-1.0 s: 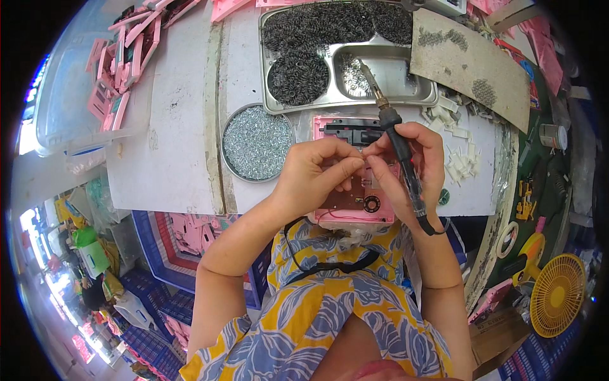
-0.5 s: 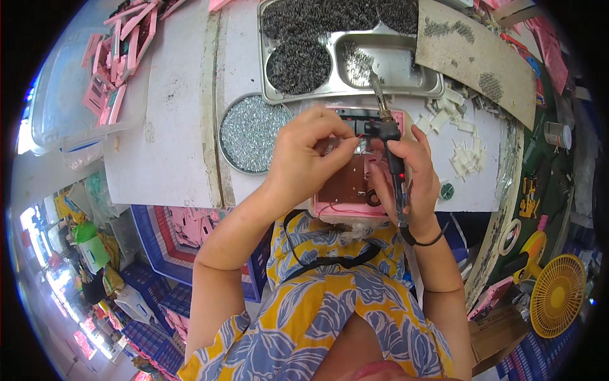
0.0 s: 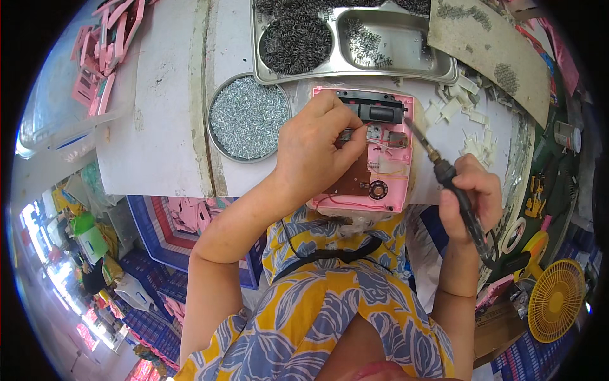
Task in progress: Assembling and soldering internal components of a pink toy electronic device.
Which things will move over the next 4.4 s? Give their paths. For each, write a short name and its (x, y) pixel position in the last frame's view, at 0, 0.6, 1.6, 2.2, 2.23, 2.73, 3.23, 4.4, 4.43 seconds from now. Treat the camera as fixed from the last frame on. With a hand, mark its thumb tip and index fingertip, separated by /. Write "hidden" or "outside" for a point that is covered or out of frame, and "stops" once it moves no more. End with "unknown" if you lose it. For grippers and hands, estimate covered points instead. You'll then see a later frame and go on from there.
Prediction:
black-handled soldering iron: (447, 177) (424, 178) (424, 174) (423, 170) (423, 170) (453, 187) (462, 189) (417, 148) (417, 149)
thin red wire: (365, 127) (366, 125) hidden (367, 125) (367, 125) (367, 126) (365, 124) (345, 125) (345, 125)
right hand: (438, 189)/(457, 175) (417, 187)/(432, 179) (420, 184)/(431, 174) (417, 180)/(428, 168) (417, 180)/(428, 168) (447, 200)/(464, 188) (456, 199)/(472, 189) (394, 172)/(414, 153) (395, 174)/(415, 155)

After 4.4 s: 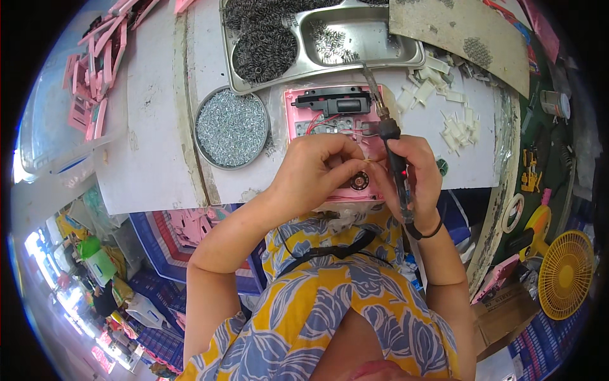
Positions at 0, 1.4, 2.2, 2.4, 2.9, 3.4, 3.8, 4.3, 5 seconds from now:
black-handled soldering iron: (390, 135) (438, 204) (425, 209) (423, 207) (544, 219) (568, 179) hidden hidden hidden
left hand: (356, 166)/(355, 162) (353, 178)/(362, 170) (343, 195)/(361, 177) (348, 193)/(358, 180) (335, 193)/(352, 179) (345, 178)/(360, 168) (357, 177)/(364, 166) (358, 156)/(374, 142) (339, 144)/(361, 129)
right hand: (374, 163)/(387, 141) (435, 218)/(449, 204) (421, 217)/(429, 204) (421, 216)/(429, 203) (547, 220)/(550, 219) (570, 175)/(569, 176) (519, 185)/(512, 169) (371, 192)/(377, 171) (382, 135)/(389, 128)

